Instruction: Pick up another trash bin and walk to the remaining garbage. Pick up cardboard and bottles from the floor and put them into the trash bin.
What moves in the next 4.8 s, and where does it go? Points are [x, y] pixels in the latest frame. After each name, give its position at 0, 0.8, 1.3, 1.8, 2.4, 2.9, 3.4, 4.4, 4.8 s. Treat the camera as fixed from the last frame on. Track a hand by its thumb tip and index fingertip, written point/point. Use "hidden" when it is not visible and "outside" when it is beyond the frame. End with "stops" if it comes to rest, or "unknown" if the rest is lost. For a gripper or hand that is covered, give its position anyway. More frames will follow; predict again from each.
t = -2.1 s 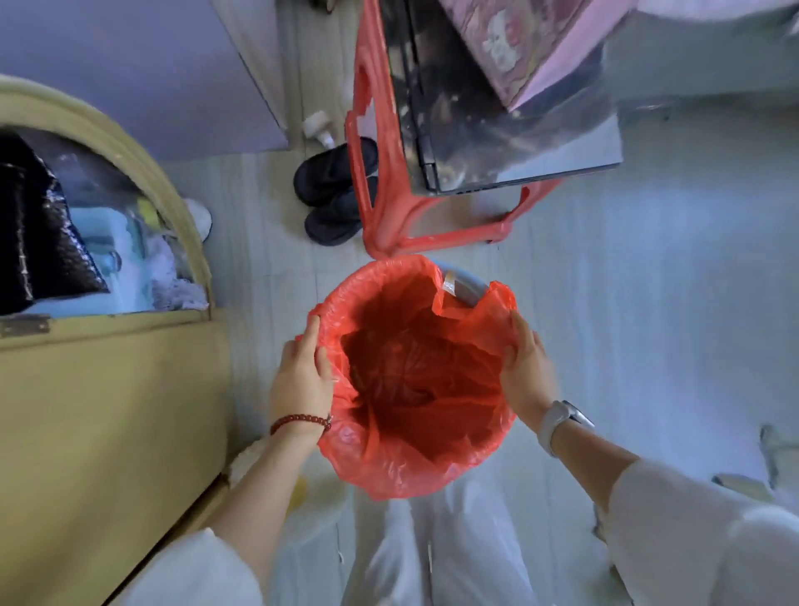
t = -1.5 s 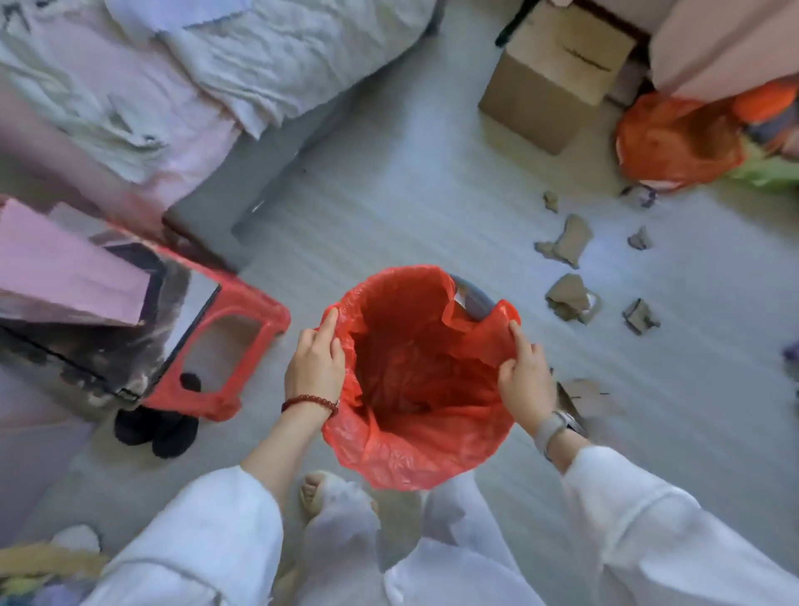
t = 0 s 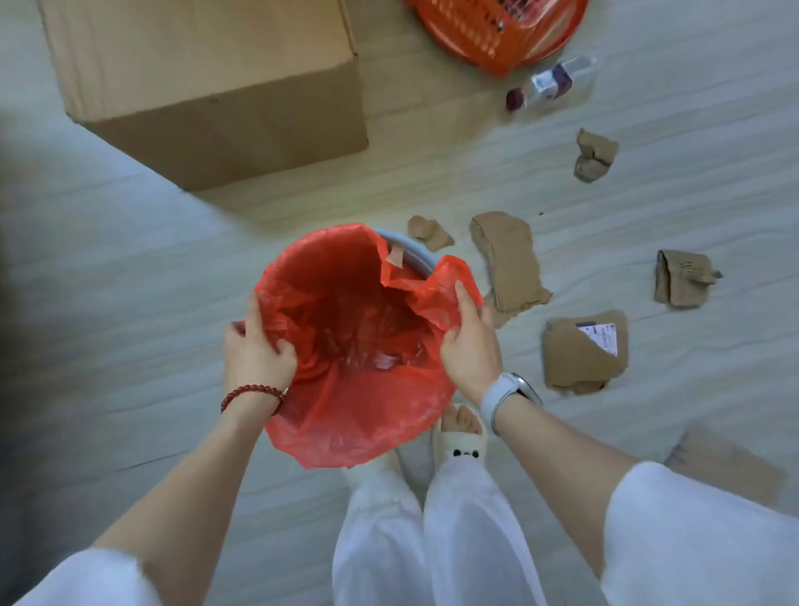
trash bin with red liner: [362, 346] [320, 280] stops
ragged corrugated cardboard scrap: [497, 312] [497, 312] [497, 312] [504, 316] [504, 267] [310, 342] [328, 368] hidden hidden
torn folded cardboard piece: [574, 354] [574, 354] [574, 354] [577, 347] [583, 247] [390, 327] [357, 367] hidden hidden
long flat cardboard piece: [509, 259] [509, 259] [509, 259] [509, 259] [509, 259] [509, 259] [509, 259] [535, 267] [540, 286]
cardboard piece with shipping label: [601, 340] [601, 340] [601, 340] [601, 340] [601, 340] [601, 340] [601, 340] [582, 353] [581, 357]
left hand: [280, 339]/[252, 287] [472, 405]/[476, 381] [496, 359]/[486, 343] [501, 319]/[487, 303] [475, 254]/[480, 242] [290, 313]/[288, 309] [516, 299]/[520, 282] [541, 289]/[571, 265] [533, 297]/[549, 296]
right hand: [459, 326]/[461, 276] [600, 415]/[577, 399] [604, 379]/[615, 356] [601, 331]/[596, 325] [624, 246]/[616, 251] [384, 296]/[375, 287] [568, 279]/[554, 270] [559, 348]/[586, 327] [559, 347]/[585, 327]

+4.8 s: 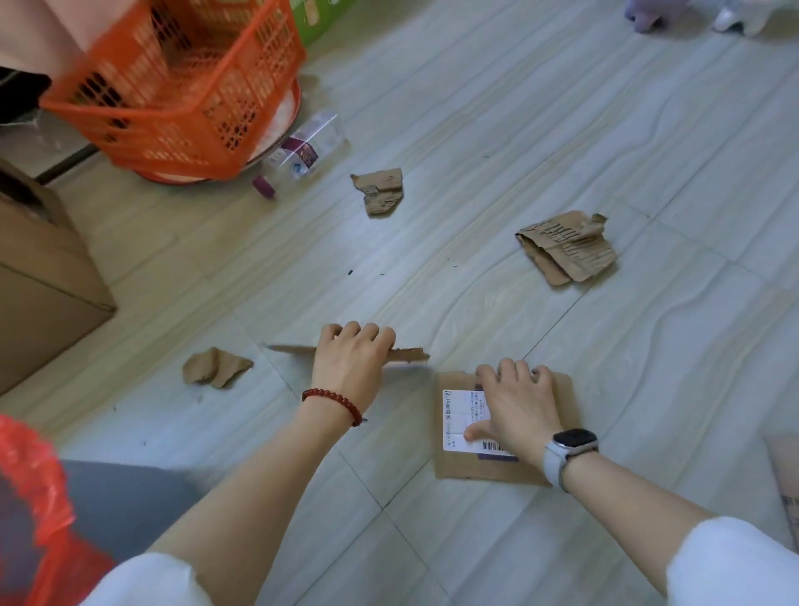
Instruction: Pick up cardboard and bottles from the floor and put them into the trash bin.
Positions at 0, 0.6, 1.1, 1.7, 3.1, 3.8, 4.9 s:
long flat cardboard piece: [350, 354] outside outside hidden hidden outside outside
cardboard piece with shipping label: [499, 425] [172, 236] outside hidden hidden outside outside
square slotted cardboard piece: [784, 481] [784, 481] [784, 481] [784, 481] outside hidden outside
left hand: [365, 374]/[377, 360] outside outside [474, 413]/[475, 358] outside/[783, 436] unknown
right hand: [460, 427]/[481, 375] [59, 190]/[83, 216] outside [596, 484]/[580, 456] outside unknown

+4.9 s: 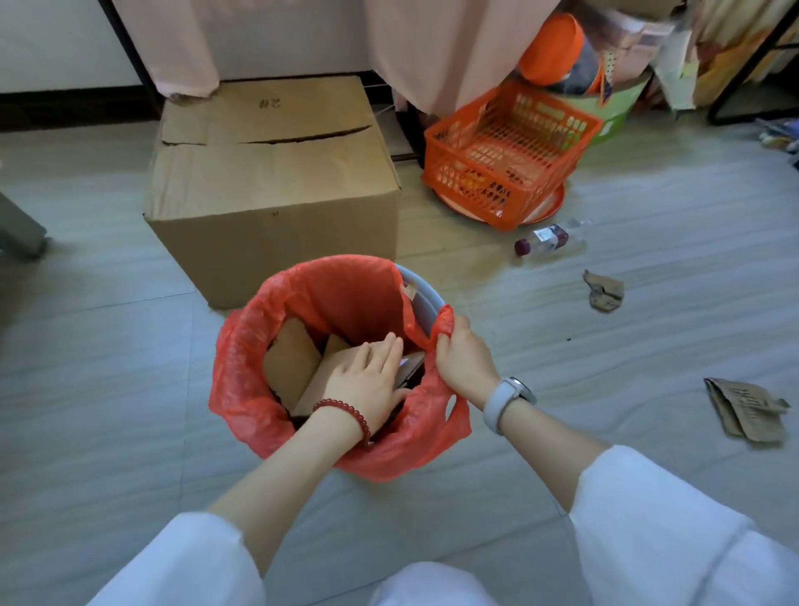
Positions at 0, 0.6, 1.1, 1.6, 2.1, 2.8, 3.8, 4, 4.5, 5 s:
trash bin with red liner: [343, 369] [343, 369] [343, 369] [343, 369] [343, 369] [343, 369] [343, 369] [343, 369] [325, 352] [412, 304]
square slotted cardboard piece: [335, 379] [325, 342] stops
small printed cardboard scrap: [603, 291] [603, 291] [603, 291] [602, 291] [587, 293] [428, 332] [301, 225] [295, 310] hidden hidden
folded printed cardboard piece: [747, 410] [747, 410] [747, 410] [737, 396] [673, 330] [469, 381] [372, 198] [329, 299] [377, 280] [377, 280]
small crumpled cardboard scrap: [462, 354] [462, 354] [462, 354] [462, 354] [462, 354] [446, 345] [418, 155] [340, 275] hidden hidden
left hand: [412, 384]/[398, 333] [472, 277]/[478, 268] [608, 329]/[601, 316] [629, 315]/[599, 289] [588, 294]/[588, 282] [426, 340]/[424, 335] [310, 242]/[299, 215] [305, 309]/[298, 306] [234, 321]/[207, 314] [327, 309]/[294, 278]
right hand: [443, 324]/[451, 330] [553, 296]/[542, 301] [707, 361]/[726, 348] [696, 374]/[707, 356] [678, 332]/[677, 304] [458, 358]/[444, 349] [406, 177]/[419, 140] [356, 275]/[344, 242] [405, 280]/[401, 278] [425, 218]/[396, 203]

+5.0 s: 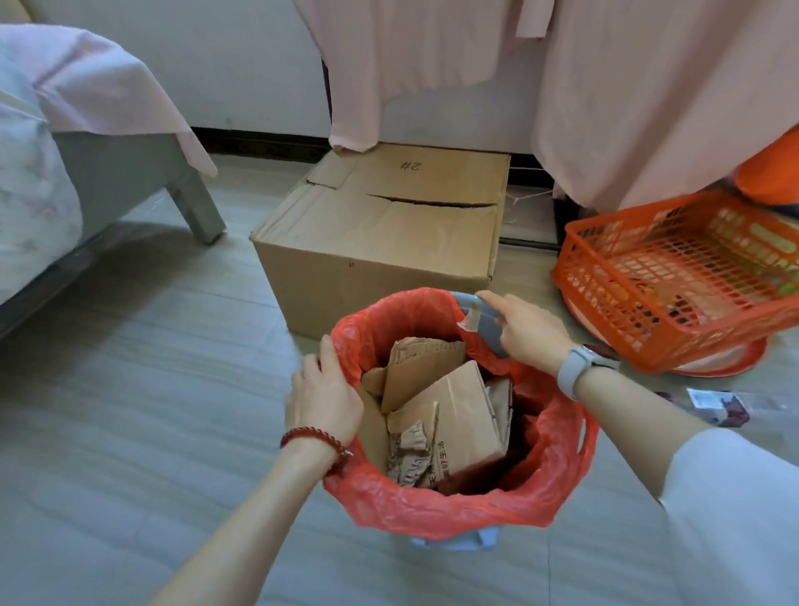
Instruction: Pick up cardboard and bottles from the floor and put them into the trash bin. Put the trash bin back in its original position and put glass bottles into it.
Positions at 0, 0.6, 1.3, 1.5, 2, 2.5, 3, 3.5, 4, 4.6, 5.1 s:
trash bin with red liner: [452, 415] [460, 414] [460, 414] [460, 414] [460, 414] [450, 428] [455, 426] [462, 583] hidden hidden hidden
clear plastic bottle with purple cap: [727, 409] [727, 409] [686, 408] [649, 352] [477, 342] outside stops
left hand: [335, 381]/[321, 334] [564, 335]/[543, 307] [554, 328]/[537, 313] [562, 324]/[547, 301] [364, 335]/[357, 302] [345, 361]/[346, 323] [345, 350]/[341, 329] [250, 501]/[253, 475] unknown
right hand: [503, 320]/[476, 291] [694, 421]/[670, 384] [661, 416]/[651, 388] [652, 362]/[672, 326] [566, 276]/[567, 239] [498, 364]/[499, 355] [557, 375]/[555, 335] [638, 464]/[611, 405] unknown

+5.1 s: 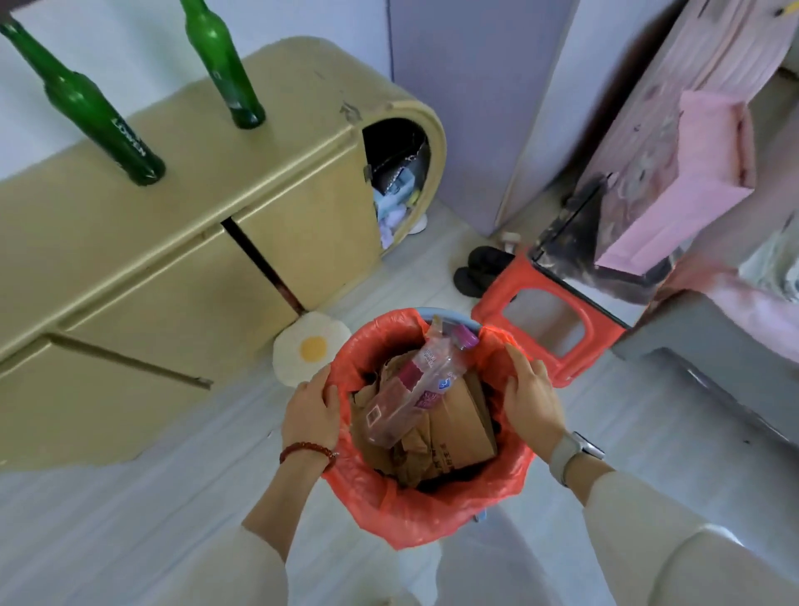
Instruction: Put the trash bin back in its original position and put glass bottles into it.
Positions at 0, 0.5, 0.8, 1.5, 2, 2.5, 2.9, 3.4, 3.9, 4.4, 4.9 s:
trash bin with red liner: [422, 425] [420, 266] stops
green glass beer bottle: [94, 112] [94, 112] [94, 112] [94, 112] [94, 112] [95, 120] [131, 109] [332, 91] [399, 244] [416, 277] [429, 288]
green glass beer bottle: [222, 62] [222, 62] [222, 62] [222, 62] [222, 62] [224, 70] [249, 62] [416, 108] [441, 263] [439, 294] [441, 303]
left hand: [330, 381]/[327, 361] [361, 250]/[363, 231] [379, 265]/[373, 250] [394, 211]/[395, 212] [256, 54]/[257, 50] [64, 38]/outside [83, 4]/[86, 27] outside/[311, 2] [409, 204]/[407, 201] [436, 242]/[428, 243] [440, 263]/[436, 252]
right hand: [515, 380]/[507, 341] [483, 248]/[478, 222] [463, 267]/[464, 248] [442, 221]/[435, 224] [317, 61]/[308, 68] outside outside [402, 4]/[411, 20] [454, 221]/[459, 230] [442, 263]/[451, 264] [445, 276]/[451, 275]

